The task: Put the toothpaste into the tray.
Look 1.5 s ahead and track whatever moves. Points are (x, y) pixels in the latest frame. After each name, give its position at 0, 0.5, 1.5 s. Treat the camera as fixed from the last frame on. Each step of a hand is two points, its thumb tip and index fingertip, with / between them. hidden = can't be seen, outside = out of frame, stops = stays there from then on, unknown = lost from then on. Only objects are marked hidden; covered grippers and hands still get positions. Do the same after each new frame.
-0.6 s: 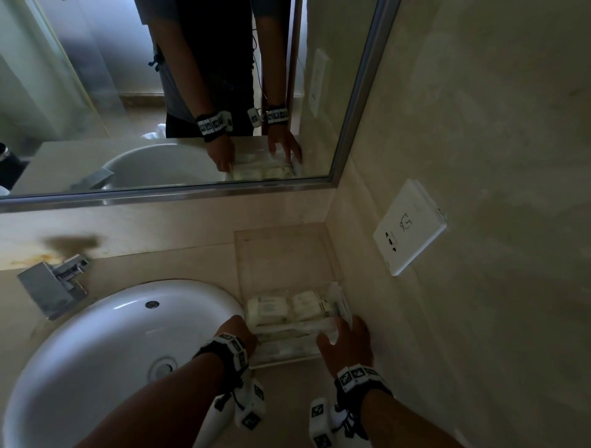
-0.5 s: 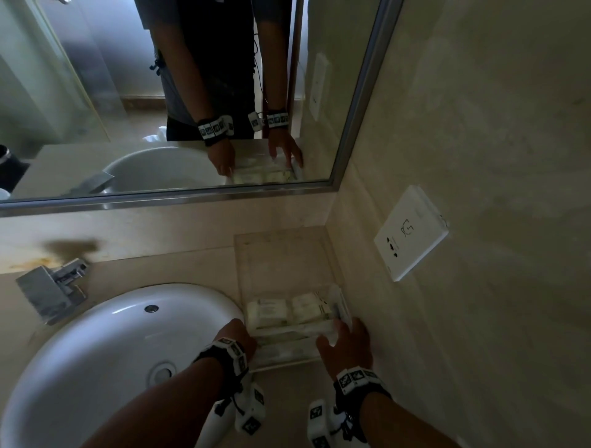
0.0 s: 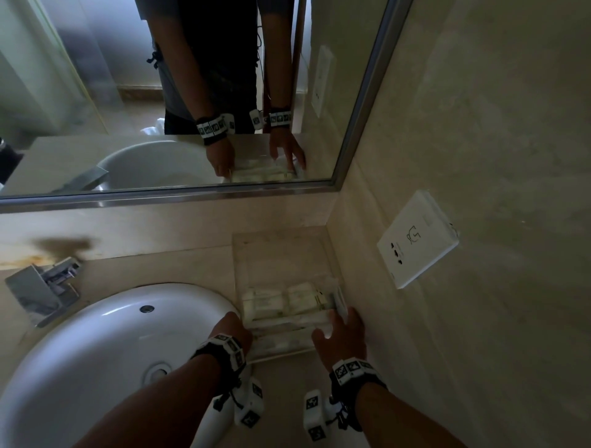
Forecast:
clear plastic tray of toiletries: (290, 321) (288, 308) (286, 283)
left hand: (245, 328)/(238, 327) (244, 315)/(240, 320) (251, 307)/(232, 294)
right hand: (315, 329)/(332, 309) (308, 334)/(317, 312) (285, 332)/(288, 316)

